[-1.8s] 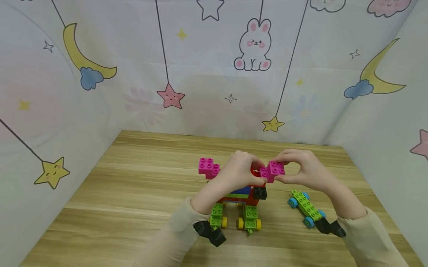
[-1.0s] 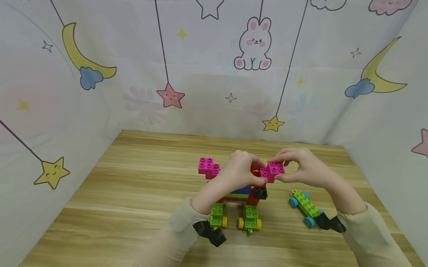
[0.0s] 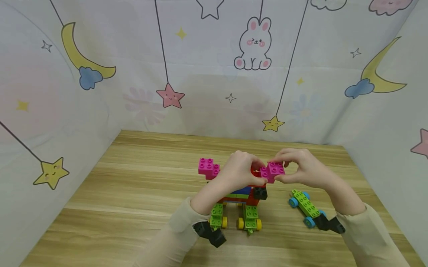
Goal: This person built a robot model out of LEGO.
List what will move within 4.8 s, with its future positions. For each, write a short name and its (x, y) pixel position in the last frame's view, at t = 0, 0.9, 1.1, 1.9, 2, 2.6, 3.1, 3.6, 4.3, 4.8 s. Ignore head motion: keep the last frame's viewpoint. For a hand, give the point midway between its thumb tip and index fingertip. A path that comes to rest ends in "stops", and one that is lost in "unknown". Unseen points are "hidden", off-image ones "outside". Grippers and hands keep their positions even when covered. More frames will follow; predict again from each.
right hand: (267, 170) (267, 169) (268, 169) (282, 146) (281, 145) (277, 146) (272, 155) (269, 162) (268, 165) (267, 162)

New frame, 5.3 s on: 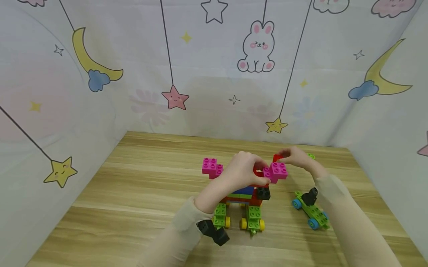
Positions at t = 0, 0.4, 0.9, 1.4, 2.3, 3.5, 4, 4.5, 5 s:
red square brick: (278, 158) (278, 156) (277, 152) (278, 142) (251, 154) (245, 164) stops
left hand: (265, 173) (265, 173) (269, 163) (261, 156) (237, 148) (236, 164) stops
right hand: (271, 158) (271, 155) (271, 151) (271, 143) (245, 154) (239, 165) (241, 165) stops

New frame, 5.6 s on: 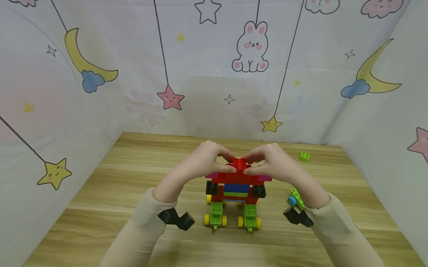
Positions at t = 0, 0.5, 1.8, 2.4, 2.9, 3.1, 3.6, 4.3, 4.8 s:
right hand: (239, 165) (238, 166) (244, 162) (279, 137) (295, 135) (300, 138) (302, 144) (300, 151) (298, 155)

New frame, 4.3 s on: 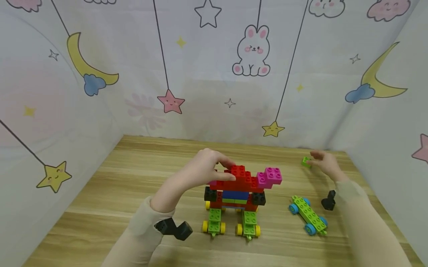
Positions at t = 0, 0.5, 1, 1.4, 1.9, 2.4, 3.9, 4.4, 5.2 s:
lime green square brick: (306, 162) (306, 161) (306, 162) (306, 163) (305, 158) (295, 144) (245, 156) (241, 162) (238, 165)
left hand: (232, 172) (232, 173) (232, 173) (232, 173) (232, 173) (232, 172) (230, 157) (233, 160) (232, 163)
right hand: (303, 156) (301, 160) (300, 161) (301, 161) (299, 156) (289, 143) (242, 155) (237, 161) (235, 164)

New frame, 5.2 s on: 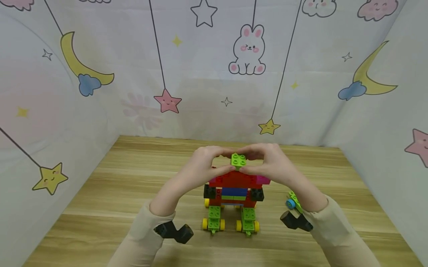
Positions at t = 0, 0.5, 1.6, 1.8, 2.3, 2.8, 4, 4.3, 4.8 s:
right hand: (234, 161) (237, 162) (236, 163) (236, 163) (236, 164) (236, 164) (291, 157) (294, 172) (297, 190)

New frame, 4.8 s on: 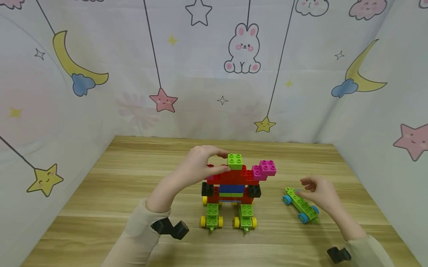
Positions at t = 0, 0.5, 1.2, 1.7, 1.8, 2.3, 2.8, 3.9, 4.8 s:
green car base with blue wheels: (301, 205) (300, 204) (301, 205) (297, 198) (296, 198) (295, 198) (294, 197) (297, 190) (287, 144)
left hand: (226, 162) (226, 163) (226, 163) (226, 163) (226, 163) (226, 163) (226, 163) (226, 163) (220, 149)
right hand: (292, 186) (293, 196) (293, 198) (288, 193) (287, 193) (285, 194) (287, 193) (289, 187) (278, 140)

